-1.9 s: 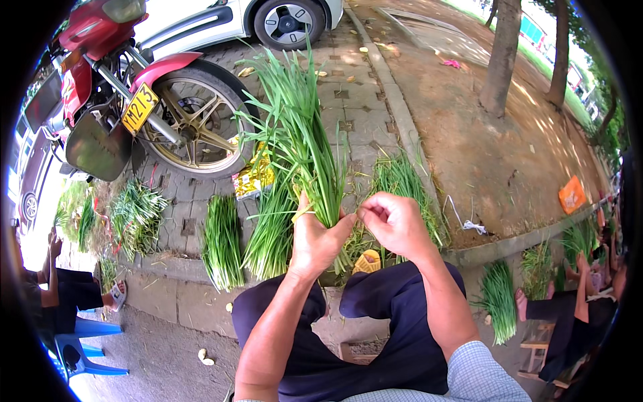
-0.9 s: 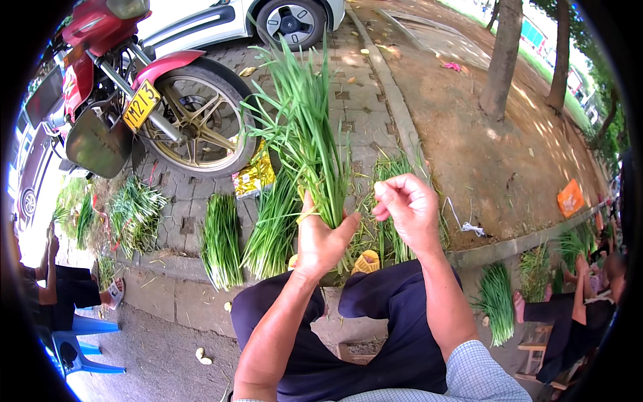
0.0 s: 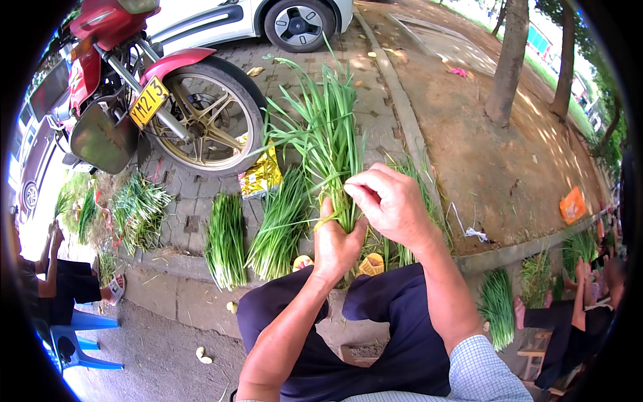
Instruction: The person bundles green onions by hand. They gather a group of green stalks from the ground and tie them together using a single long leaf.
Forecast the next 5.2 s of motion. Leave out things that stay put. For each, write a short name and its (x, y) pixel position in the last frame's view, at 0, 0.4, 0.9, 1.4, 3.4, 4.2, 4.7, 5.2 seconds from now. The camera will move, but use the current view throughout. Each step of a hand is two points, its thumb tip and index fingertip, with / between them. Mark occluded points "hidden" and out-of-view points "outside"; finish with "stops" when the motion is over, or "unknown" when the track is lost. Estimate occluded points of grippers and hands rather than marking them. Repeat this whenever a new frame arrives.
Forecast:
bunch of green onions: (334, 169) (345, 170) (338, 168) (336, 166) (322, 167) (321, 168) (323, 167) (326, 169)
long yellowed onion leaf: hidden hidden hidden hidden hidden (324, 216) (330, 210) (356, 193)
left hand: (363, 219)/(349, 196) (370, 223)/(354, 199) (367, 218)/(350, 199) (363, 217)/(350, 206) (342, 208)/(328, 199) (345, 208)/(330, 198) (346, 210)/(331, 202) (353, 213)/(340, 195)
right hand: (353, 188)/(354, 183) (382, 157)/(380, 158) (382, 187)/(374, 192) (431, 166)/(421, 170) (390, 177)/(389, 175) (344, 211)/(342, 196) (348, 202)/(346, 198) (372, 181)/(362, 184)

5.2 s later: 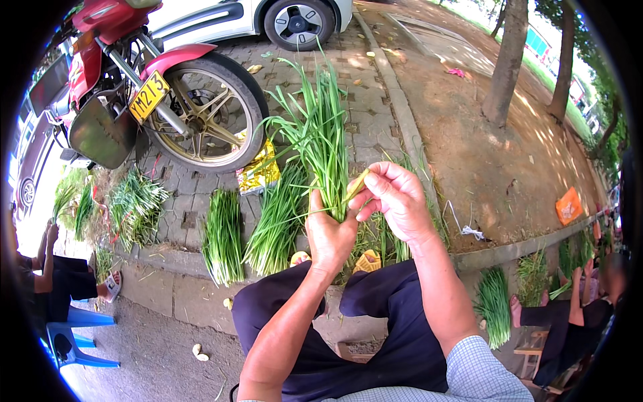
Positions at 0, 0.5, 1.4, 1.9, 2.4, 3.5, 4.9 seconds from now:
bunch of green onions: (327, 163) (326, 161) (310, 160) (316, 162) (323, 163) (319, 163) (338, 165)
long yellowed onion leaf: (357, 185) (389, 169) hidden hidden hidden hidden hidden
left hand: (352, 206)/(340, 188) (351, 212)/(333, 193) (341, 203)/(325, 193) (350, 203)/(337, 183) (350, 205)/(338, 190) (348, 204)/(333, 194) (355, 211)/(343, 199)
right hand: (372, 173)/(363, 177) (428, 150)/(418, 147) (361, 222)/(355, 224) (343, 192)/(339, 177) (346, 184)/(346, 182) (368, 220)/(364, 212) (377, 150)/(374, 154)

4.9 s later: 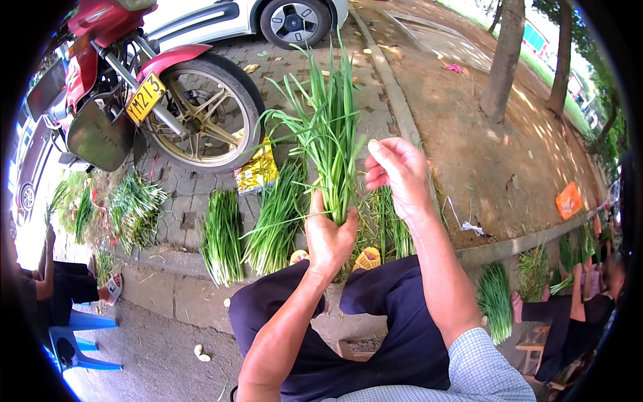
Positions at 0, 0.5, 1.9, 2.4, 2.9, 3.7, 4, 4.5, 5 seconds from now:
bunch of green onions: (334, 163) (332, 163) (349, 167) (356, 167) (358, 171) (334, 169) stops
pale-tipped onion leaf: hidden hidden (316, 199) (327, 173) (399, 108) hidden hidden hidden hidden
left hand: (352, 209)/(340, 196) (355, 207)/(333, 202) (346, 219)/(331, 186) (344, 225)/(329, 187) (344, 226)/(329, 188) (330, 215)/(309, 183) (338, 217)/(316, 187) (338, 212)/(314, 185) (339, 212)/(314, 187)
right hand: (373, 147)/(370, 151) (340, 211)/(339, 199) (352, 181)/(352, 170) (348, 180)/(348, 177) (419, 133)/(410, 131) (368, 198)/(368, 194) (342, 194)/(344, 188) (346, 208)/(346, 198) (346, 210)/(343, 203)

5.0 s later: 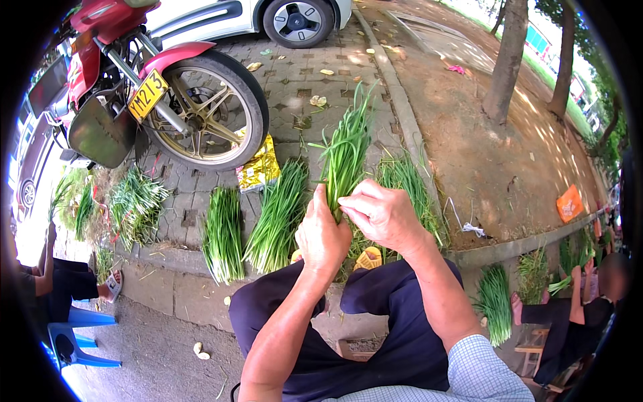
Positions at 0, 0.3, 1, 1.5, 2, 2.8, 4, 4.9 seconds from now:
bunch of green onions: (342, 171) (343, 170) (345, 170) (340, 171) (329, 165) (327, 163) (352, 178) (363, 175)
short yellow-green onion leaf: hidden hidden (340, 183) (425, 150) hidden hidden hidden hidden
left hand: (342, 211)/(317, 185) (340, 213)/(319, 184) (341, 215)/(319, 186) (338, 212)/(316, 185) (331, 205)/(306, 178) (332, 204)/(307, 180) (355, 218)/(333, 196) (361, 222)/(348, 203)
right hand: (349, 209)/(346, 203) (350, 206)/(349, 201) (390, 166)/(382, 165) (444, 144)/(435, 141) (370, 221)/(364, 220) (358, 175)/(339, 178) (377, 154)/(373, 160) (386, 147)/(346, 161)

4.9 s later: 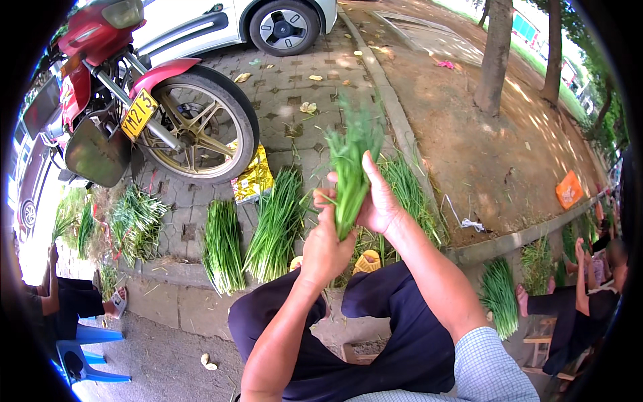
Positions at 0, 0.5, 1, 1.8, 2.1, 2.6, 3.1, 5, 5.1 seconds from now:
bunch of green onions: (351, 181) (375, 183) (364, 188) (351, 197) (350, 198) (351, 200) (351, 197) (341, 200) (341, 199)
left hand: (352, 228)/(337, 210) (356, 245)/(344, 224) (368, 230)/(343, 196) (373, 243)/(343, 199) (356, 235)/(347, 206) (362, 246)/(359, 226) (361, 247)/(367, 217) (358, 238)/(346, 215) (361, 238)/(347, 216)
right hand: (371, 152)/(334, 169) (370, 175)/(346, 154) (351, 194)/(335, 183) (330, 209)/(331, 200) (332, 203)/(332, 193) (364, 171)/(353, 188) (394, 151)/(384, 159) (369, 181)/(368, 184) (400, 160)/(393, 163)

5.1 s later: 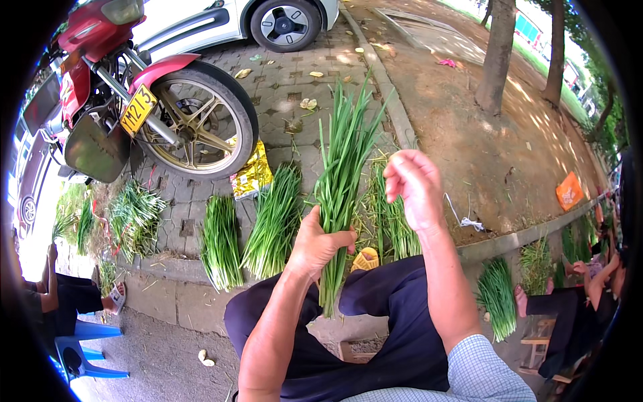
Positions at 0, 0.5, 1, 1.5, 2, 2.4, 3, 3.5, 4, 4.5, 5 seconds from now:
bunch of green onions: (338, 196) (294, 192) (289, 193) (293, 191) (293, 190) (293, 187) (301, 193) (300, 196) (300, 195) (313, 194) (319, 192)
left hand: (358, 236)/(344, 213) (316, 199)/(312, 193) (289, 181)/(303, 184) (286, 205)/(305, 174) (281, 210)/(304, 170) (317, 216)/(313, 175) (305, 215)/(304, 181) (301, 200)/(317, 187) (315, 219)/(317, 184) (331, 234)/(323, 191) (333, 240)/(331, 195)
right hand: (399, 157)/(391, 159) (347, 215)/(351, 207) (315, 236)/(308, 223) (332, 214)/(319, 205) (333, 208)/(319, 212) (320, 220)/(324, 206) (333, 208)/(333, 215) (332, 209)/(321, 233) (330, 221)/(347, 239) (334, 219)/(327, 204) (338, 220)/(340, 212)

